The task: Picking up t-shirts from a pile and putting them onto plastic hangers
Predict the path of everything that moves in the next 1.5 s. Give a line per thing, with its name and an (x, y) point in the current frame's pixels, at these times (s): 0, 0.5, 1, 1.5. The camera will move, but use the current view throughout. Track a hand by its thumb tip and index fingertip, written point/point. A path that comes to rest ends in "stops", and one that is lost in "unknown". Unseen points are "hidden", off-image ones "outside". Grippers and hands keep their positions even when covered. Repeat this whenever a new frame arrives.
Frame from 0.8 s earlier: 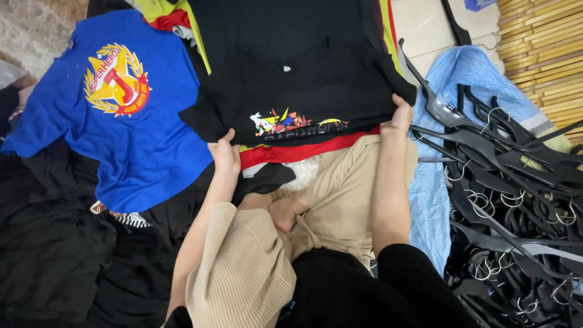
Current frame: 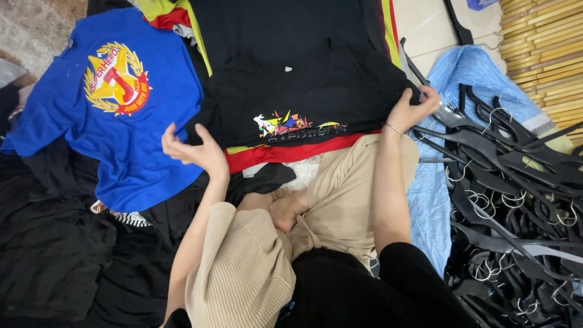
left hand: (199, 124)/(172, 124) (270, 118)/(261, 97) (274, 123)/(266, 102) (272, 122)/(264, 101)
right hand: (409, 87)/(421, 86) (333, 101)/(338, 77) (323, 109)/(338, 80) (337, 104)/(346, 85)

